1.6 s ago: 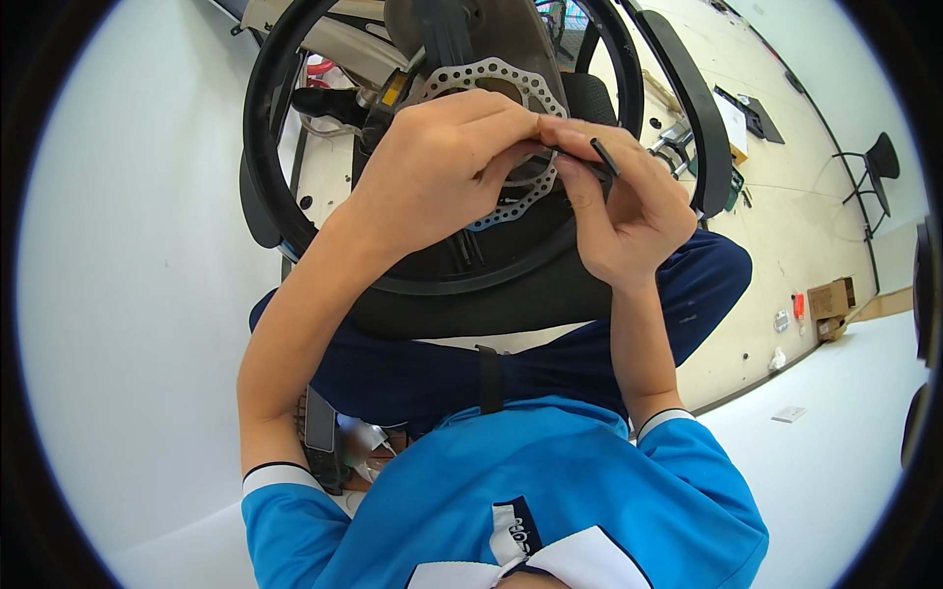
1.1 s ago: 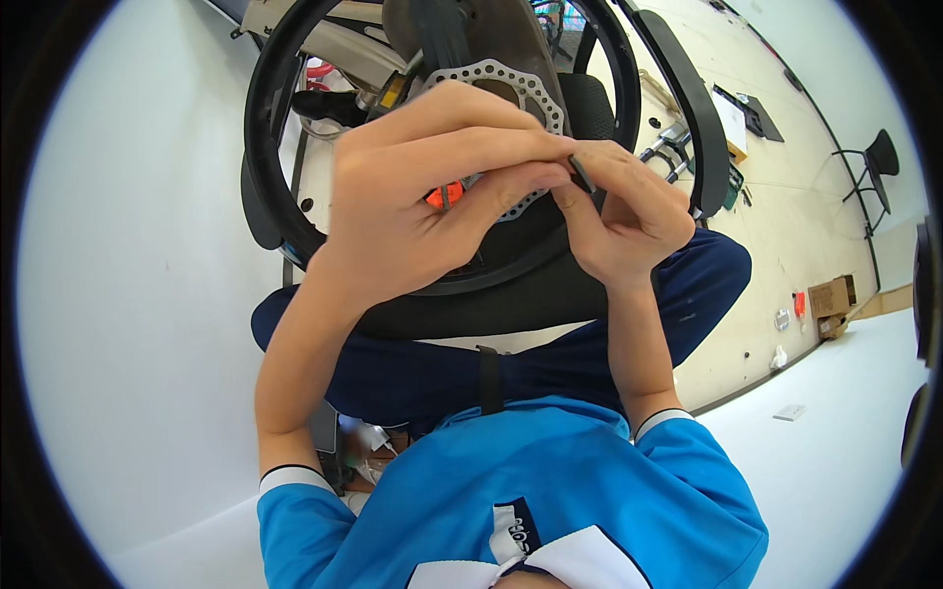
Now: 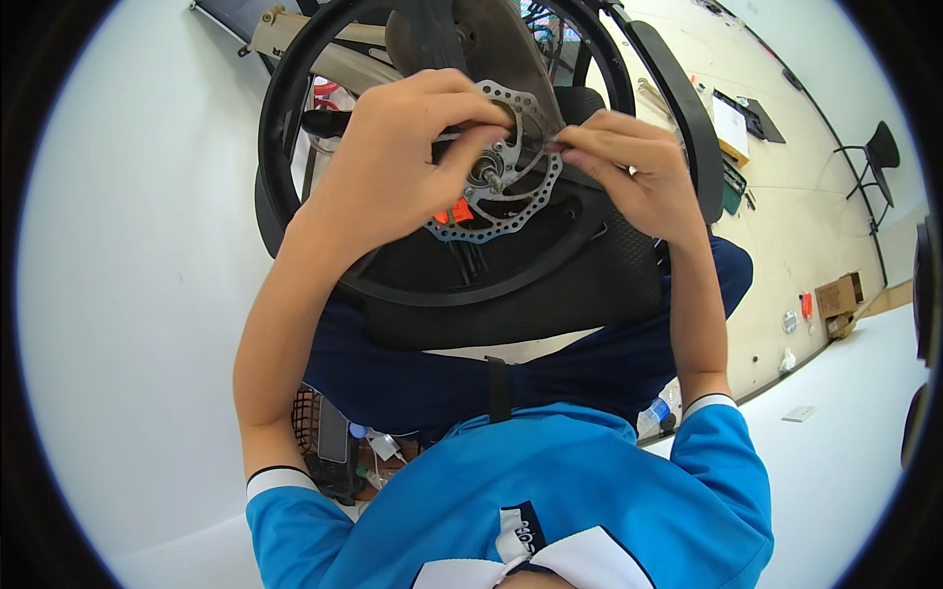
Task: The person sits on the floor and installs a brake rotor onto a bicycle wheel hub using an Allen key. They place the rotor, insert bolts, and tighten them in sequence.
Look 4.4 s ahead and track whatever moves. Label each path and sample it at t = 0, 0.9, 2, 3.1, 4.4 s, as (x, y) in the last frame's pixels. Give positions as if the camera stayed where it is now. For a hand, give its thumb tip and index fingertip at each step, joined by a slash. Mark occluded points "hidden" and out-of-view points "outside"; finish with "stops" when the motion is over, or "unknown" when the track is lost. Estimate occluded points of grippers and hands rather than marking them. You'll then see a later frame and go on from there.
black Allen key: (542, 144) (524, 151) (524, 135) (542, 149) (551, 282)
left hand: (490, 141)/(500, 125) (492, 162)/(495, 150) (507, 100)/(494, 94) (450, 274)/(453, 263) (511, 308)/(513, 297)
right hand: (573, 159)/(558, 139) (549, 151)/(529, 136) (522, 155)/(543, 127) (511, 148)/(554, 146) (514, 299)/(513, 295)

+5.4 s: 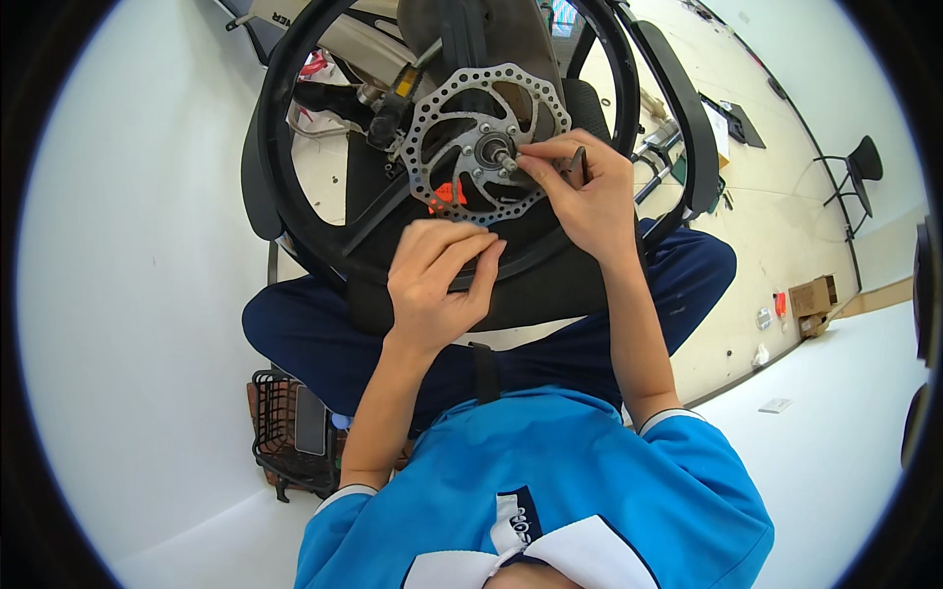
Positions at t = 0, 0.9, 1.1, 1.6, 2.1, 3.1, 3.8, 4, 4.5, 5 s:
black Allen key: (576, 162) (611, 167) (623, 191) (602, 171) (593, 220) (596, 192) (573, 185) (561, 179) (537, 151) (537, 157)
left hand: (490, 245)/(492, 238) (512, 162)/(516, 152) (505, 163)/(518, 154) (502, 169)/(521, 153) (518, 169)/(526, 160) (519, 176)/(544, 155) (531, 172)/(541, 158) (533, 174)/(541, 154) (517, 172)/(518, 147) (518, 165)/(516, 158)
right hand: (527, 160)/(525, 148) (605, 117)/(567, 139) (638, 143)/(601, 162) (586, 157)/(577, 155) (550, 187)/(554, 176) (560, 192)/(563, 171) (543, 187)/(558, 161) (549, 192)/(557, 170) (555, 158)/(545, 137) (555, 166)/(542, 147)

